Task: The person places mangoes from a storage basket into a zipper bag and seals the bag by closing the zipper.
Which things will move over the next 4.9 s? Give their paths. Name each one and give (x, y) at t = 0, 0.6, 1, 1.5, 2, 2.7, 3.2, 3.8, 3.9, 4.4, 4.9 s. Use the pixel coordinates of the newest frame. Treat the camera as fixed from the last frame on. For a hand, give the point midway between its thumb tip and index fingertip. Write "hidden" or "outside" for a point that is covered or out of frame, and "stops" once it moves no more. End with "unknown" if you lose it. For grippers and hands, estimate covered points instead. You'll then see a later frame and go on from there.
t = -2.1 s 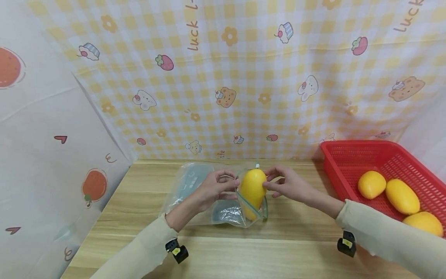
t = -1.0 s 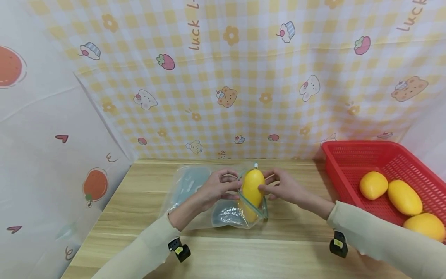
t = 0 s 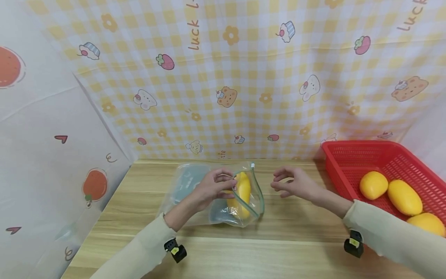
right hand: (271, 181) (285, 177) (294, 174) (308, 168) (319, 161) (334, 156) (344, 154) (352, 156) (353, 157) (357, 168) (359, 179)

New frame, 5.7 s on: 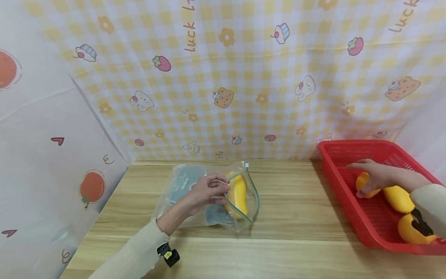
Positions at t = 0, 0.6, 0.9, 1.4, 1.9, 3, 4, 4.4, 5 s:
small yellow mango: (369, 184) (368, 184) (368, 184) (368, 185) (366, 185) (368, 180) (378, 178) (378, 177) (376, 173)
right hand: (353, 184) (356, 185) (357, 187) (360, 189) (356, 188) (358, 185) (368, 182) (367, 181) (366, 178)

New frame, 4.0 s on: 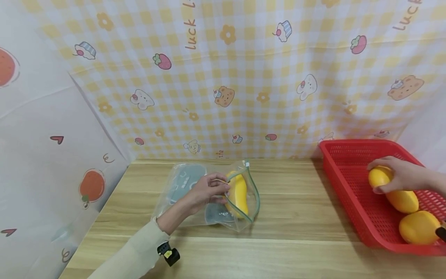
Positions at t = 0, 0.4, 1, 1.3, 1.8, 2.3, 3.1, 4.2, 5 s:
small yellow mango: (380, 178) (380, 177) (378, 173) (376, 171) (373, 170) (368, 168) (355, 166) (340, 169) (330, 171)
right hand: (370, 182) (369, 181) (368, 178) (366, 177) (363, 175) (358, 173) (346, 173) (331, 174) (321, 176)

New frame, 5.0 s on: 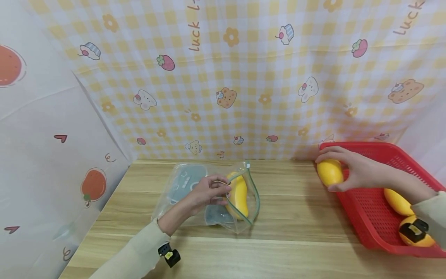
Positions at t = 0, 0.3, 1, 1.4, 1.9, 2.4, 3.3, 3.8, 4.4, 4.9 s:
small yellow mango: (330, 172) (326, 173) (318, 175) (313, 176) (306, 178) (298, 181) (291, 185) (285, 188) (275, 189) (267, 190)
right hand: (322, 177) (317, 179) (309, 181) (303, 182) (298, 183) (290, 186) (283, 190) (278, 192) (268, 192) (261, 192)

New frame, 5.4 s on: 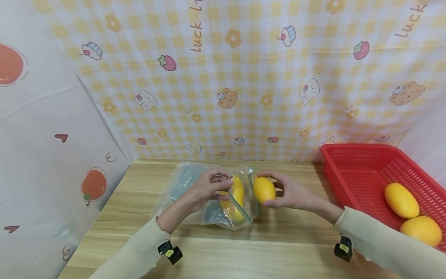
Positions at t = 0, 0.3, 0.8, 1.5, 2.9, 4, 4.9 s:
large yellow mango: (233, 198) (233, 198) (233, 198) (228, 197) (227, 196) (225, 197) (209, 196)
small yellow mango: (264, 190) (264, 190) (262, 187) (260, 184) (252, 186) (245, 191) (235, 200)
left hand: (229, 182) (230, 181) (229, 178) (227, 171) (227, 171) (227, 169) (221, 168)
right hand: (258, 191) (259, 190) (257, 187) (254, 183) (246, 192) (245, 190) (265, 186)

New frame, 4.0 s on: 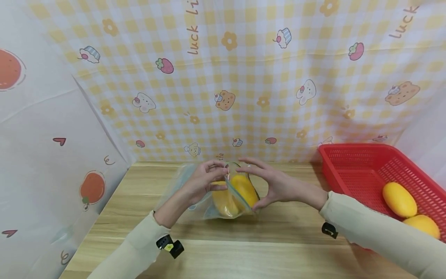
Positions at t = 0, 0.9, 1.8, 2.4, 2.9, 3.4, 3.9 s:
clear zipper bag: (208, 193) (212, 193) (212, 193) (212, 193) (211, 190) (205, 186) (202, 184)
large yellow mango: (223, 198) (207, 198) (207, 195) (207, 195) (204, 193) (197, 190) (194, 188)
small yellow mango: (243, 191) (234, 201) (234, 201) (232, 203) (228, 202) (222, 195) (216, 195)
left hand: (225, 170) (219, 169) (213, 169) (215, 166) (210, 160) (200, 150) (197, 149)
right hand: (243, 191) (263, 186) (291, 180) (300, 178) (304, 176) (325, 169) (342, 169)

